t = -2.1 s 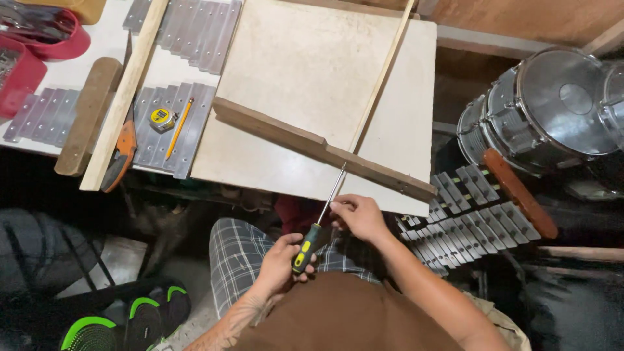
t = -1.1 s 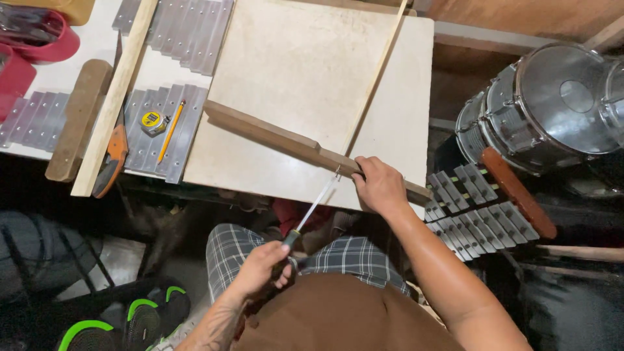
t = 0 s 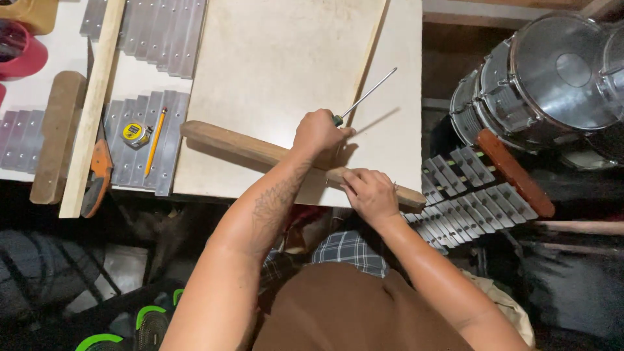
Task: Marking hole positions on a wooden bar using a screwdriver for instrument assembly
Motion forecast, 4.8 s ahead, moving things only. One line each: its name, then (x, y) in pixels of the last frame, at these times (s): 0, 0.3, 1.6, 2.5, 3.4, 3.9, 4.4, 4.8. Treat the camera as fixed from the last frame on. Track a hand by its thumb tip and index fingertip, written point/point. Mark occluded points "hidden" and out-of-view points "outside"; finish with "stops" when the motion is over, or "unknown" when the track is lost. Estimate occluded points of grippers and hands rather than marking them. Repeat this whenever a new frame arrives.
green and yellow screwdriver: (353, 107) (360, 118) (363, 124) (358, 104) (299, 108) (255, 165) (301, 227) (305, 225)
long pale wooden slat: (366, 63) (364, 68) (364, 69) (367, 71) (309, 79) (286, 86) stops
left hand: (350, 132)/(332, 128) (344, 139)/(335, 137) (340, 146)/(335, 141) (344, 139)/(334, 130) (302, 142)/(290, 146) (269, 183)/(254, 190) (294, 252)/(294, 235) (299, 248)/(299, 232)

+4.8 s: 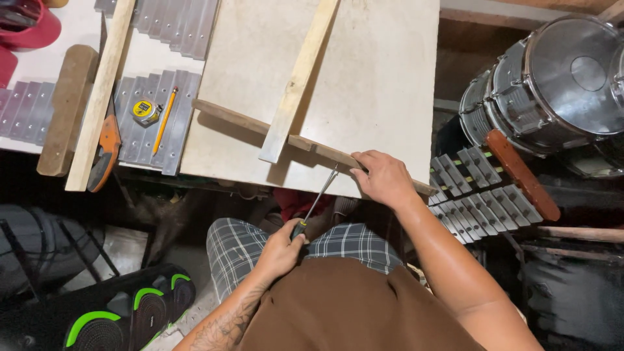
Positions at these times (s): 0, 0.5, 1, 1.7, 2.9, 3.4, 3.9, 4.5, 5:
green and yellow screwdriver: (310, 213) (312, 212) (315, 213) (316, 214) (317, 214) (316, 213) (314, 213) (313, 214) (300, 221)
left hand: (303, 235)/(304, 220) (304, 236)/(305, 221) (312, 243)/(304, 226) (310, 251)/(303, 231) (309, 255)/(303, 238) (313, 254)/(304, 239) (314, 252)/(299, 239) (312, 241)/(300, 240) (292, 247)/(287, 234)

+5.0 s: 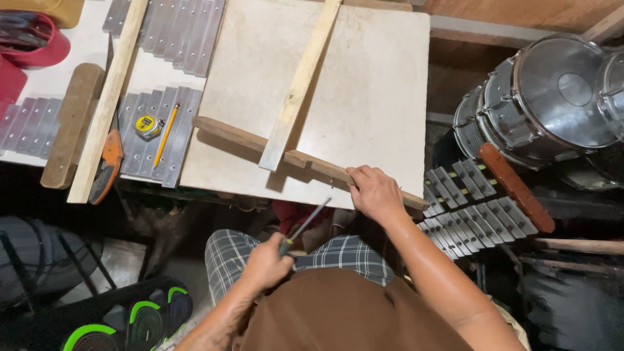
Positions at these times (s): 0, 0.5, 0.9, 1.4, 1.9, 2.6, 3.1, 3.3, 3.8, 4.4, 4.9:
green and yellow screwdriver: (297, 233) (268, 100) (298, 91) (341, 85) (359, 84) (369, 86) (371, 88) (371, 89) (382, 94) (390, 97) (393, 104)
dark notched wooden bar: (309, 163) (312, 163) (312, 165) (311, 165) (316, 174) stops
long pale wooden slat: (302, 79) (302, 79) (314, 76) (336, 83) (341, 76) (352, 73) (356, 75) (356, 74) (364, 75) (374, 73) (386, 73)
left hand: (290, 259)/(284, 245) (268, 137)/(260, 133) (304, 122)/(291, 124) (336, 123)/(329, 125) (344, 112)/(338, 109) (351, 114)/(347, 111) (352, 113)/(348, 111) (353, 113)/(348, 111) (358, 116)/(351, 109) (363, 120)/(358, 112) (372, 121)/(362, 116)
right hand: (352, 188)/(349, 172) (354, 189)/(350, 173) (354, 189)/(351, 174) (354, 190)/(350, 176) (362, 196)/(357, 183) stops

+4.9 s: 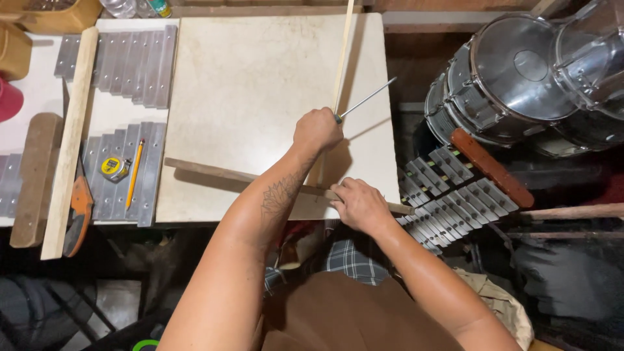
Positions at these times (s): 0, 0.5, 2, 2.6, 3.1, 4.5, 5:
green and yellow screwdriver: (353, 108) (351, 108) (273, 148) (269, 146) (269, 147) (272, 148) (268, 143)
dark notched wooden bar: (290, 186) (287, 180) (287, 167) stops
left hand: (335, 128)/(326, 124) (337, 131)/(330, 125) (259, 170)/(259, 146) (258, 165)/(257, 149) (256, 165)/(256, 150) (258, 164)/(258, 148) (267, 167)/(254, 144)
right hand: (334, 204)/(333, 189) (331, 198)/(331, 185) (331, 184)/(331, 170) (329, 184)/(339, 174) (319, 137)/(342, 126) (324, 184)/(335, 177) (324, 182)/(335, 176)

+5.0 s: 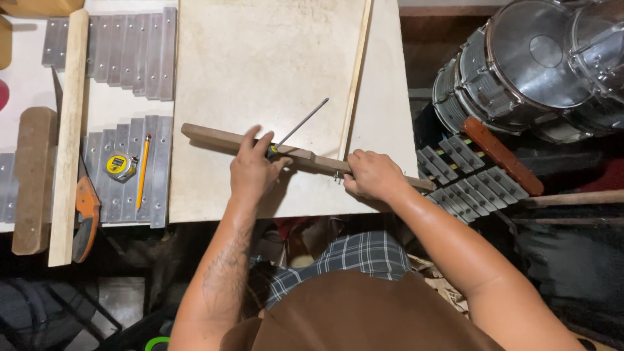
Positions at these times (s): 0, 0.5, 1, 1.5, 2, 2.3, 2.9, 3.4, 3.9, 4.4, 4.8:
green and yellow screwdriver: (287, 137) (271, 133) (299, 227) (314, 229) (314, 228) (315, 229) (316, 231) (317, 232) (318, 233) (323, 232) (319, 228)
left hand: (286, 162)/(272, 138) (280, 159)/(257, 137) (295, 251)/(292, 235) (305, 257)/(305, 242) (306, 256)/(309, 245) (310, 257)/(316, 247) (304, 254)/(319, 255) (304, 259)/(319, 260) (303, 257)/(320, 260) (316, 263)/(319, 257) (310, 251)/(319, 258)

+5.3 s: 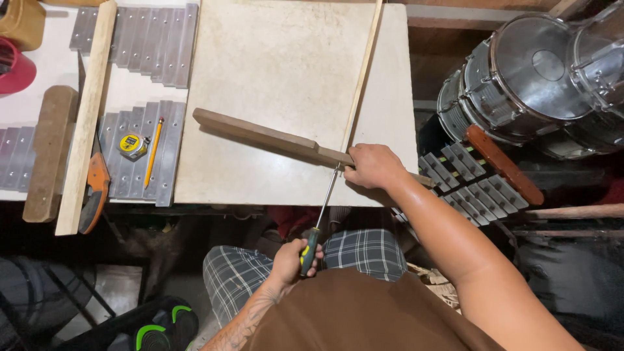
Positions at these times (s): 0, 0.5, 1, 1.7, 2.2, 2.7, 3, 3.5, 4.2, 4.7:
left hand: (309, 240)/(320, 248) (307, 241)/(313, 239) (317, 246)/(317, 248) (301, 238)/(308, 238) (307, 241)/(297, 235) (304, 241)/(318, 243) (311, 243)/(311, 232) (314, 239)/(319, 244) (304, 236)/(317, 244) (313, 241)/(305, 233)

